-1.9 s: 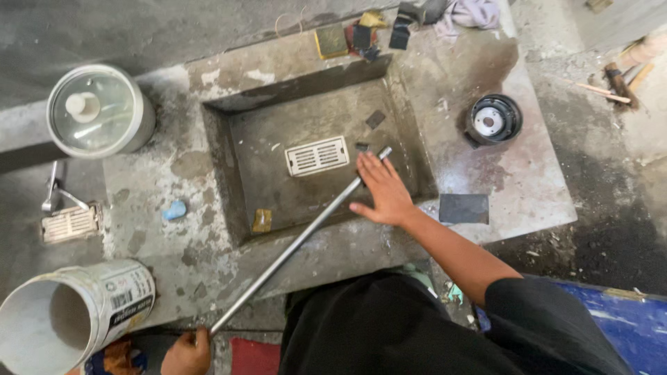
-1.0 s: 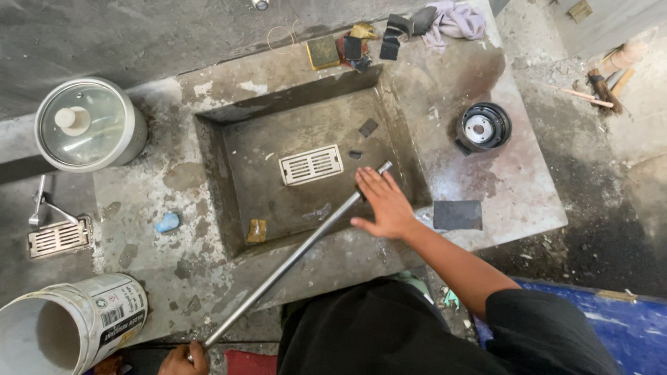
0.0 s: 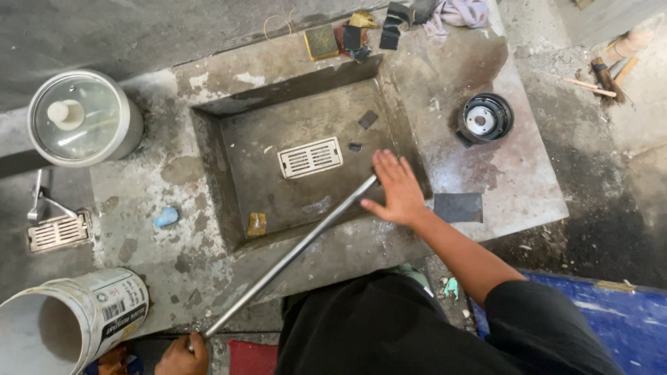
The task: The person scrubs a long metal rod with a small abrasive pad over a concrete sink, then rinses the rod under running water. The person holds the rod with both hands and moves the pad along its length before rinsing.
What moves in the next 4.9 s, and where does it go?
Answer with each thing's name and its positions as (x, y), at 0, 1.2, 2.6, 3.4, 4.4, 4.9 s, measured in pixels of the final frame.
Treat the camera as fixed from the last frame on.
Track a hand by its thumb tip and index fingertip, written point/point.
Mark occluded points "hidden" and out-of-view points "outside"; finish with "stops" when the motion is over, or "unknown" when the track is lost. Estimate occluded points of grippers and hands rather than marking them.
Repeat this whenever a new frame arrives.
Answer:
left hand: (193, 323)/(186, 328) (201, 327)/(191, 327) (200, 330)/(188, 351) (194, 313)/(184, 329) (194, 311)/(186, 324) (196, 311)/(188, 320)
right hand: (361, 201)/(378, 155) (362, 213)/(370, 167) (364, 211)/(383, 163) (359, 207)/(383, 161) (364, 200)/(393, 157) (367, 192)/(400, 154)

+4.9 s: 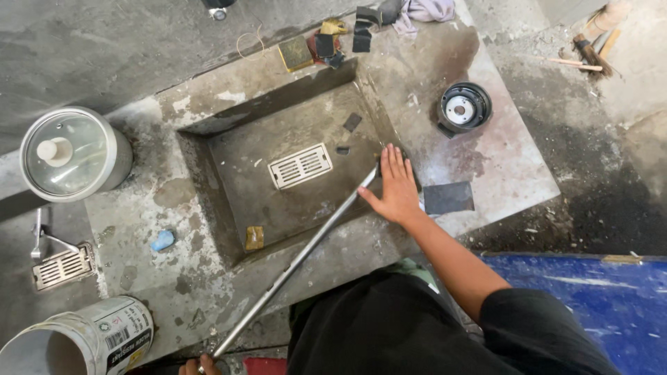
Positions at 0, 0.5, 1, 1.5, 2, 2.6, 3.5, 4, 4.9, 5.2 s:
long metal rod: (263, 301) (265, 296) (268, 292) (265, 296) (255, 311) (255, 302) (253, 303) (254, 304) (250, 305) (247, 305)
left hand: (203, 330)/(197, 340) (206, 318)/(200, 326) (208, 327)/(205, 336) (240, 321)/(231, 335) (222, 338)/(223, 358) (315, 225)/(303, 226) (320, 222)/(307, 223) (321, 226)/(308, 223) stops
right hand: (358, 193)/(386, 151) (352, 199)/(373, 157) (338, 218)/(347, 175) (326, 260)/(313, 224) (328, 214)/(329, 176) (336, 197)/(337, 160) (329, 229)/(322, 190) (317, 240)/(312, 198) (323, 198)/(333, 165) (322, 240)/(316, 201)

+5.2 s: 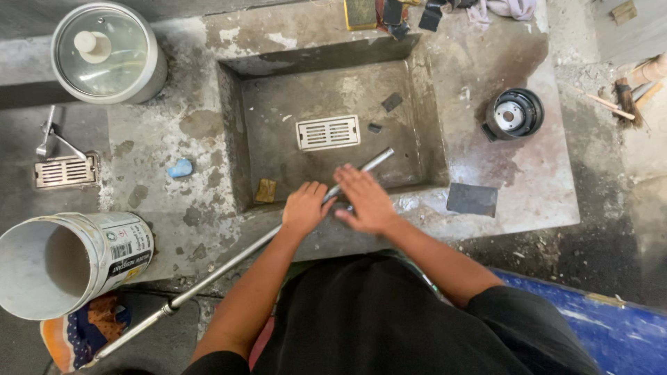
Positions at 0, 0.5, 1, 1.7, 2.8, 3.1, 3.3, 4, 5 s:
long metal rod: (246, 255) (246, 255) (249, 253) (243, 256) (248, 254) (245, 254) (246, 257) (248, 254) (271, 234)
small black abrasive pad: hidden hidden hidden hidden hidden (364, 178) (376, 159) (377, 160) (404, 130)
left hand: (333, 200)/(324, 193) (333, 200)/(323, 194) (334, 201)/(325, 194) (334, 200)/(323, 196) (333, 199)/(323, 194) (336, 203)/(324, 196) (336, 201)/(324, 197) (335, 201)/(323, 195) (356, 179)/(337, 185)
right hand: (334, 211)/(338, 172) (333, 216)/(339, 175) (335, 211)/(343, 175) (358, 186)/(367, 150) (353, 184)/(369, 148) (352, 196)/(363, 160) (363, 172)/(377, 140) (360, 164)/(381, 161) (422, 115)/(396, 124)

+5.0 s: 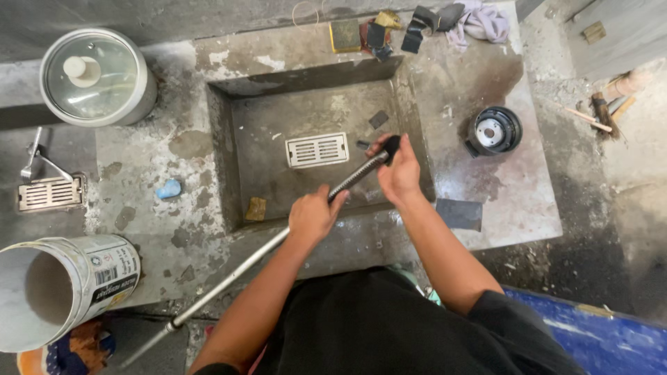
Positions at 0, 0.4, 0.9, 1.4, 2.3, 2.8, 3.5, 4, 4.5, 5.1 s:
long metal rod: (261, 253) (302, 250) (294, 241) (284, 241) (251, 235) (254, 201) (426, 181) (398, 197) (269, 208) (277, 196)
small black abrasive pad: (390, 148) (360, 161) (397, 166) (457, 175) (445, 158) (515, 181) (546, 219) (641, 336) (346, 183) (308, 152)
left hand: (345, 196)/(326, 202) (325, 201)/(322, 228) (345, 203)/(332, 222) (386, 209)/(344, 227) (385, 197)/(339, 211) (455, 212)/(404, 204) outside/(652, 261) (461, 221)/(447, 173) (294, 206)/(290, 177) (160, 316)/(192, 297)
right hand: (406, 133)/(382, 142) (402, 145)/(353, 163) (423, 155)/(386, 127) (485, 166)/(461, 146) (468, 138)/(446, 144) (548, 166)/(528, 178) outside outside (366, 169)/(336, 160) (303, 144)/(304, 149)

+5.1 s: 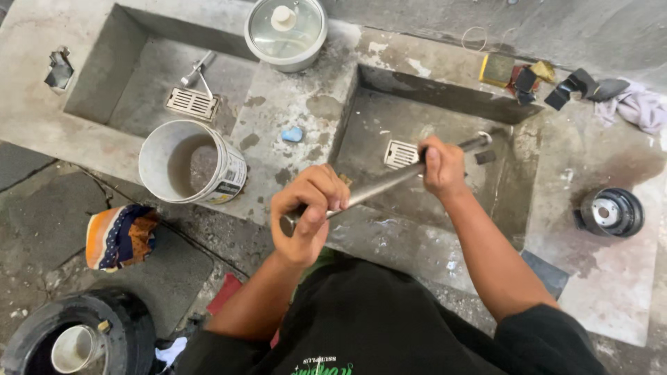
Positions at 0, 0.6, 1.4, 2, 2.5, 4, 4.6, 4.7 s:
long metal rod: (401, 175) (408, 189) (414, 174) (409, 173) (413, 172) (416, 166) (411, 165) (408, 168)
small black abrasive pad: (424, 155) (432, 173) hidden hidden hidden hidden hidden hidden
left hand: (316, 216)/(323, 218) (261, 220)/(300, 240) (253, 222)/(301, 192) (246, 236)/(292, 179) (292, 274)/(330, 189) (215, 189)/(278, 223) (228, 183)/(274, 222) (229, 184)/(273, 222)
right hand: (426, 146)/(420, 152) (417, 178)/(430, 163) (358, 232)/(345, 204) (356, 237)/(343, 210) (428, 178)/(416, 162) (461, 159)/(453, 143) (429, 175)/(416, 156) (459, 154)/(447, 143)

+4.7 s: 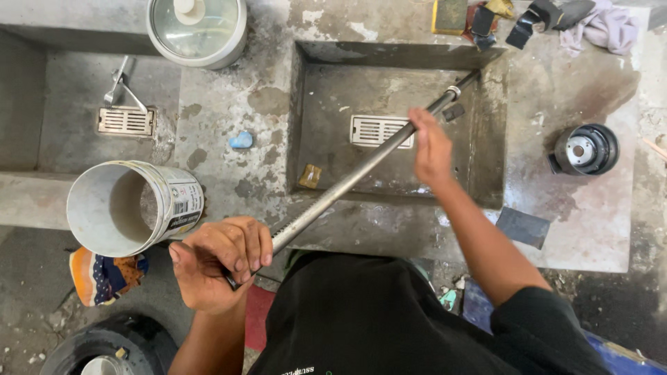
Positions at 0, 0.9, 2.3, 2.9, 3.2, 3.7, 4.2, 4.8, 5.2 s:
long metal rod: (370, 164) (377, 167) (372, 165) (370, 161) (377, 168) (381, 169) (394, 172) (383, 172) (386, 170)
left hand: (166, 252)/(233, 270) (174, 271)/(238, 273) (140, 270)/(224, 264) (129, 256)/(210, 250) (147, 286)/(231, 273) (175, 280)/(248, 272) (192, 314)/(275, 286) (176, 292)/(266, 273) (164, 297)/(257, 271)
right hand: (425, 125)/(411, 113) (435, 111)/(425, 99) (388, 168)/(369, 135) (395, 169)/(372, 135) (411, 152)/(389, 128) (411, 146)/(393, 131) (392, 182)/(370, 157) (398, 183)/(380, 147) (356, 207)/(357, 155)

